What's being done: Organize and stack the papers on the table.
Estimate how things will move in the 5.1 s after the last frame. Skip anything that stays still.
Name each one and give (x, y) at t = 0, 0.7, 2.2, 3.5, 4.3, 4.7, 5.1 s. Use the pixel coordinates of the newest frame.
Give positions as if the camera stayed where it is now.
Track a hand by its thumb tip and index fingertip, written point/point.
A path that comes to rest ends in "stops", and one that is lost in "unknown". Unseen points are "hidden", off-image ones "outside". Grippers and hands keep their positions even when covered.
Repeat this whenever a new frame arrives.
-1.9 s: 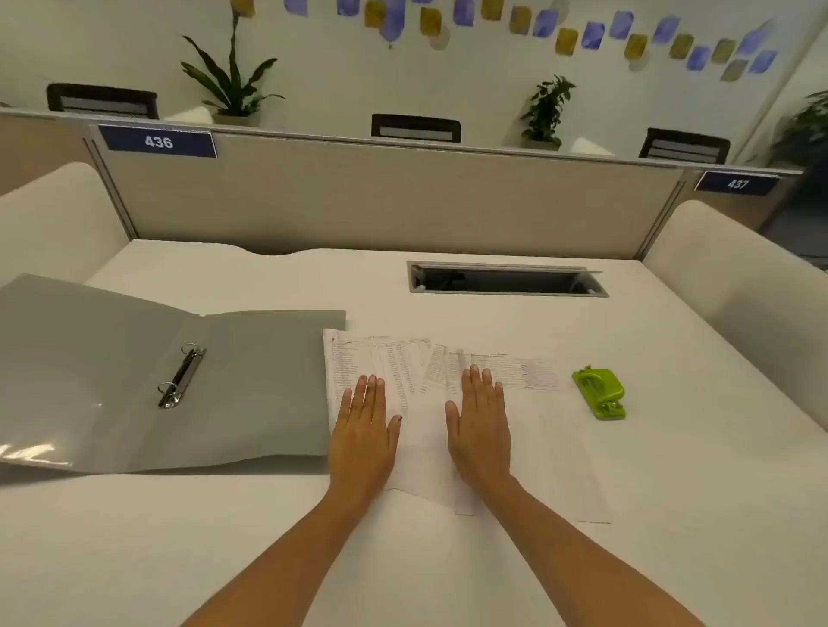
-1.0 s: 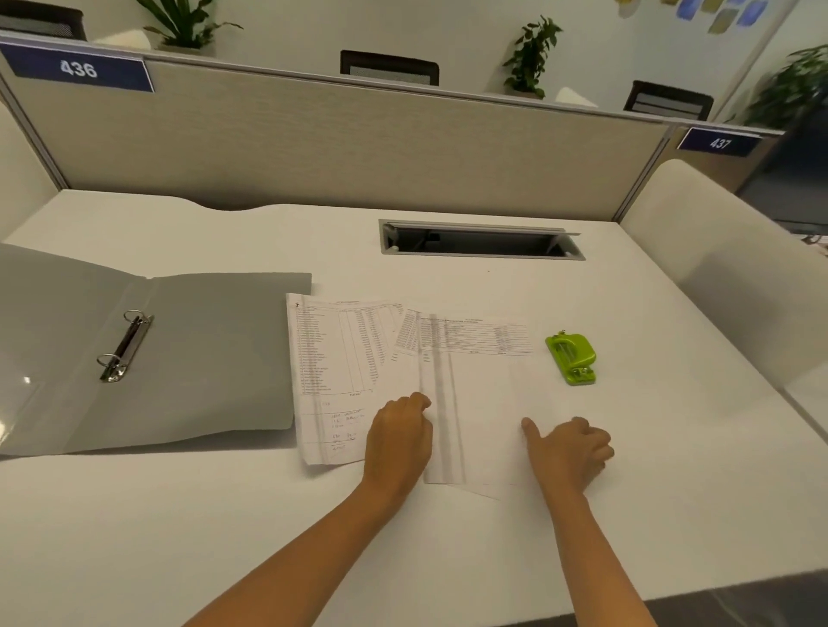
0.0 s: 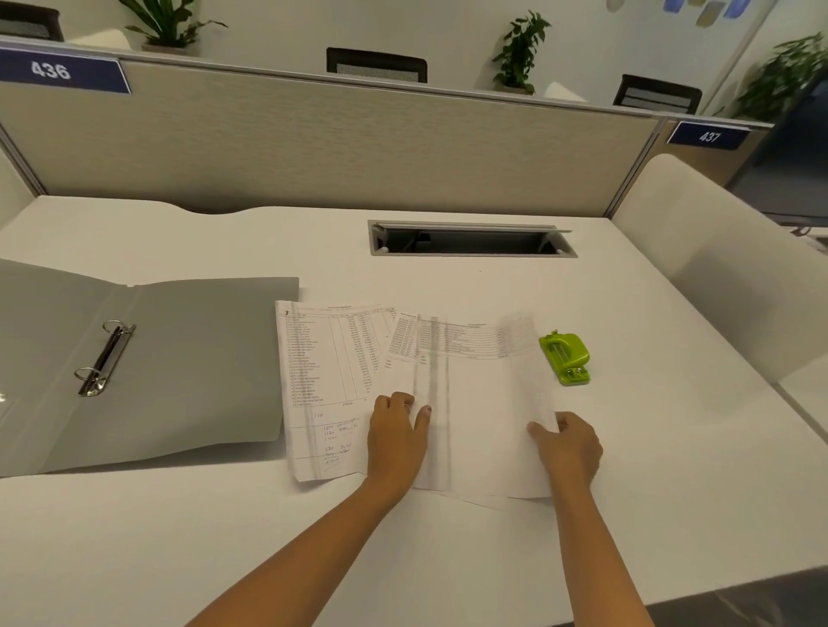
printed paper sheet (top of stack): (440, 403) hidden (469, 352) (357, 402) (278, 369) stops
printed paper sheet with grey stripes: (481, 403) (409, 359) (318, 390) hidden hidden hidden hidden
printed paper sheet with handwriting: (339, 388) (339, 388) (339, 388) (339, 388) (339, 388) (364, 377) (375, 376)
left hand: (424, 402)/(412, 394) (362, 357)/(361, 345) (271, 394)/(268, 375) (307, 388)/(296, 372) (221, 364)/(208, 344) stops
right hand: (534, 424)/(548, 422) (470, 398)/(475, 391) (516, 372)/(522, 358) (414, 407)/(436, 366) (400, 395)/(450, 393) (408, 402)/(454, 392) (426, 404)/(451, 391)

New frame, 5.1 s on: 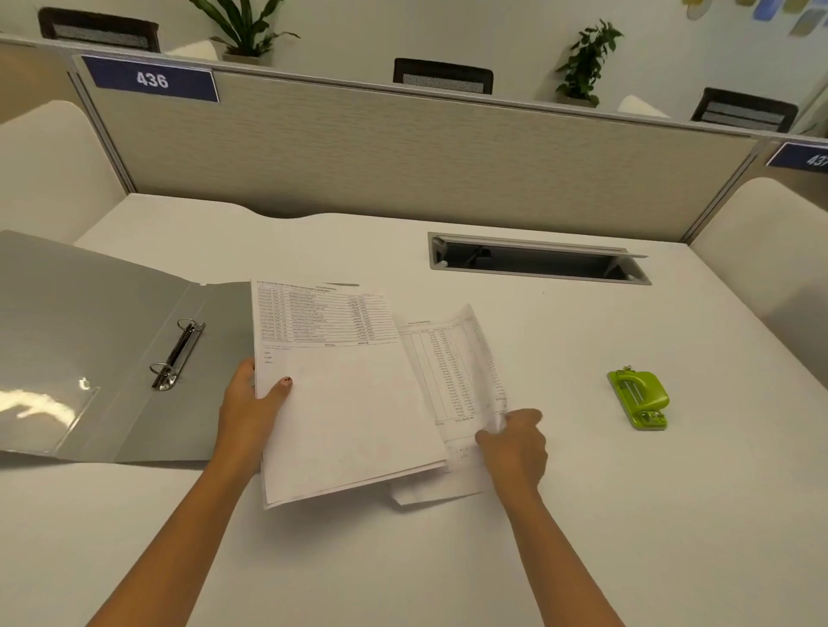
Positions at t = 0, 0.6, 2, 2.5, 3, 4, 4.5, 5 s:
printed paper sheet (top of stack): (339, 388) (398, 337) (488, 341) (495, 340) (487, 339) (484, 324) (477, 362) (478, 365)
printed paper sheet with handwriting: (440, 403) (488, 303) hidden hidden hidden hidden hidden hidden
left hand: (288, 378)/(279, 356) (332, 345)/(324, 327) (411, 319)/(413, 306) (414, 316)/(414, 309) (407, 325)/(413, 311) (342, 321)/(339, 311) (373, 333)/(376, 331) (376, 343)/(379, 337)
right hand: (484, 434)/(512, 423) (520, 376)/(513, 367) (540, 380)/(553, 363) (555, 375)/(560, 361) (543, 391)/(542, 385) (568, 376)/(577, 355) (566, 385)/(583, 367) (559, 395)/(569, 379)

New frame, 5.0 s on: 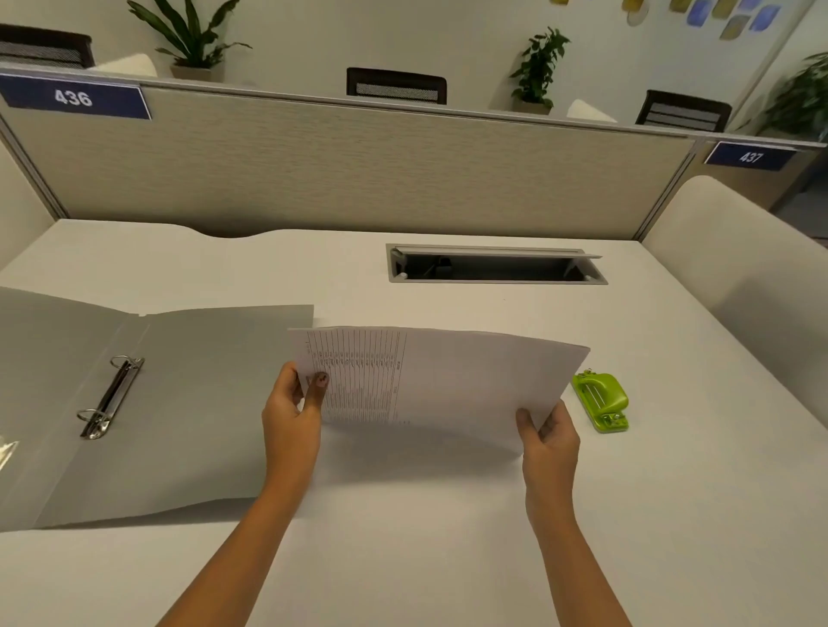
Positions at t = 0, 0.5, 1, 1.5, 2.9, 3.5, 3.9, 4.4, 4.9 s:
printed paper sheet (top of stack): (433, 385) (425, 385) (409, 351) (420, 330) (437, 359) (435, 345) (407, 320) (436, 337) (466, 403)
left hand: (324, 371)/(325, 365) (315, 371)/(314, 365) (289, 289)/(290, 290) (353, 291)/(266, 229) (356, 384)/(355, 375) (348, 372)/(349, 366) (347, 363)/(348, 363) (367, 376)/(341, 349) (425, 331)/(425, 293)
right hand: (519, 408)/(526, 391) (515, 416)/(549, 387) (490, 347)/(535, 304) (488, 347)/(494, 327) (482, 407)/(489, 386) (483, 407)/(485, 394) (492, 410)/(495, 388) (509, 392)/(511, 378) (539, 347)/(532, 334)

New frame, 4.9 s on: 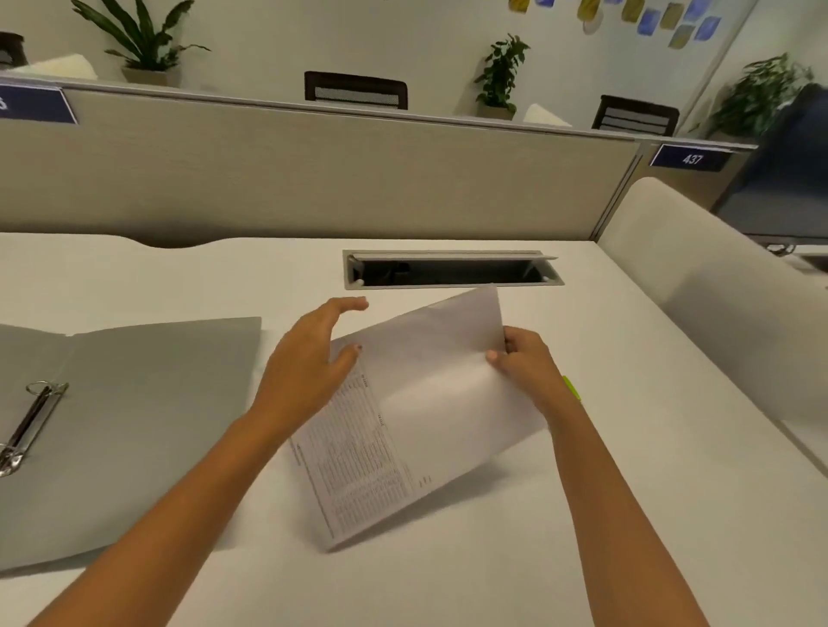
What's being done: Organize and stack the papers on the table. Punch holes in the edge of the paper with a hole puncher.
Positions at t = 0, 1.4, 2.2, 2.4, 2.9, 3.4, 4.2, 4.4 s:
printed paper sheet (top of stack): (414, 414) (479, 412) (493, 425) (497, 427) (496, 430) stops
left hand: (365, 342)/(364, 303) (447, 392)/(439, 387) (461, 401)/(453, 396) (464, 404)/(456, 397) (462, 405)/(454, 399) stops
right hand: (489, 352)/(482, 339) (568, 386)/(567, 375) (567, 387)/(567, 375) (568, 386)/(567, 376) (558, 384)/(563, 388) (560, 387)/(566, 390) (560, 393)/(571, 396) (559, 393)/(571, 399)

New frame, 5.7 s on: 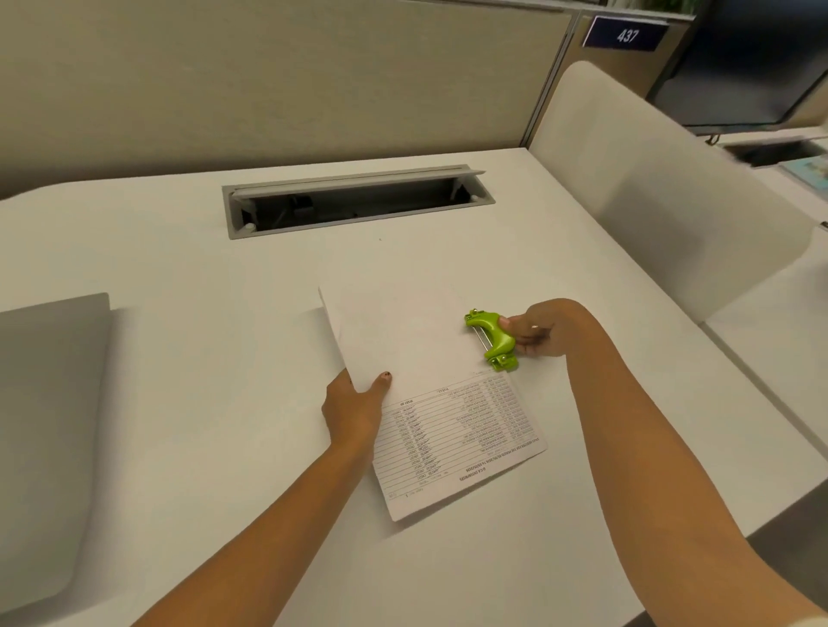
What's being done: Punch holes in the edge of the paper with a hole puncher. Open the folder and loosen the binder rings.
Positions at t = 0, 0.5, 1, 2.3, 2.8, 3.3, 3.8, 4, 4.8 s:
printed paper sheet (top of stack): (422, 388) (364, 399) (217, 435) (276, 413) (280, 427) stops
left hand: (382, 369)/(374, 365) (323, 377)/(314, 371) (228, 344)/(231, 318) (185, 450)/(181, 444) (191, 450)/(184, 451) (190, 453)/(177, 459) (192, 440)/(174, 446) (172, 438)/(163, 435) outside
right hand: (495, 324)/(502, 331) (482, 326)/(516, 315) (245, 315)/(223, 220) (354, 390)/(358, 384) (367, 392)/(369, 389) (365, 401)/(381, 389) (347, 393)/(368, 381) (312, 388)/(325, 371) outside

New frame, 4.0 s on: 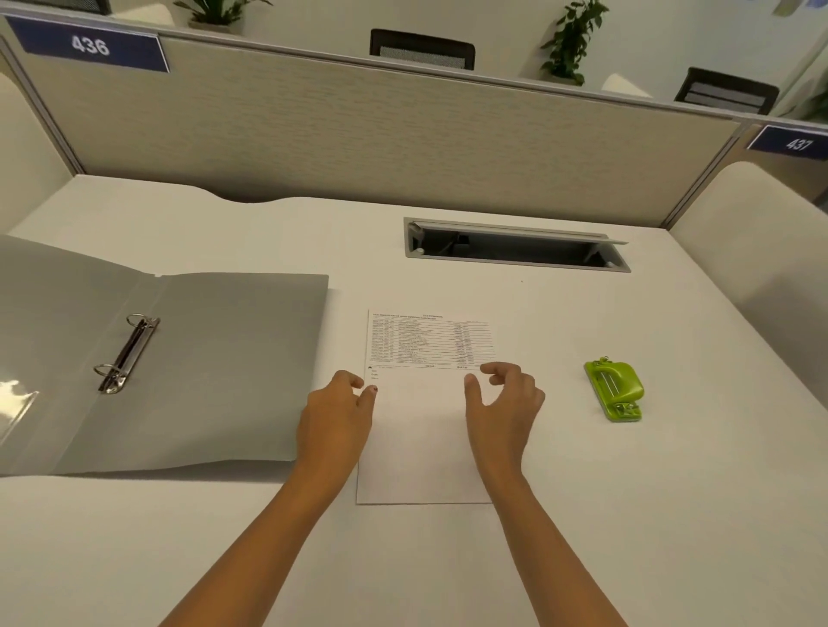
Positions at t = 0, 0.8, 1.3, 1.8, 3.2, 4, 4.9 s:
grey ring binder: (122, 358) (122, 358) (123, 364) (143, 397) (161, 399) stops
left hand: (370, 382)/(359, 380) (139, 419)/(154, 393) (156, 449)/(112, 416) (170, 489)/(131, 452) (123, 407)/(128, 404) (120, 405)/(128, 405) (112, 412)/(120, 408)
right hand: (472, 376)/(484, 366) (268, 412)/(258, 389) (216, 464)/(235, 415) (259, 468)/(265, 451) (143, 402)/(144, 404) (146, 405)/(147, 408) (162, 408)/(162, 405)

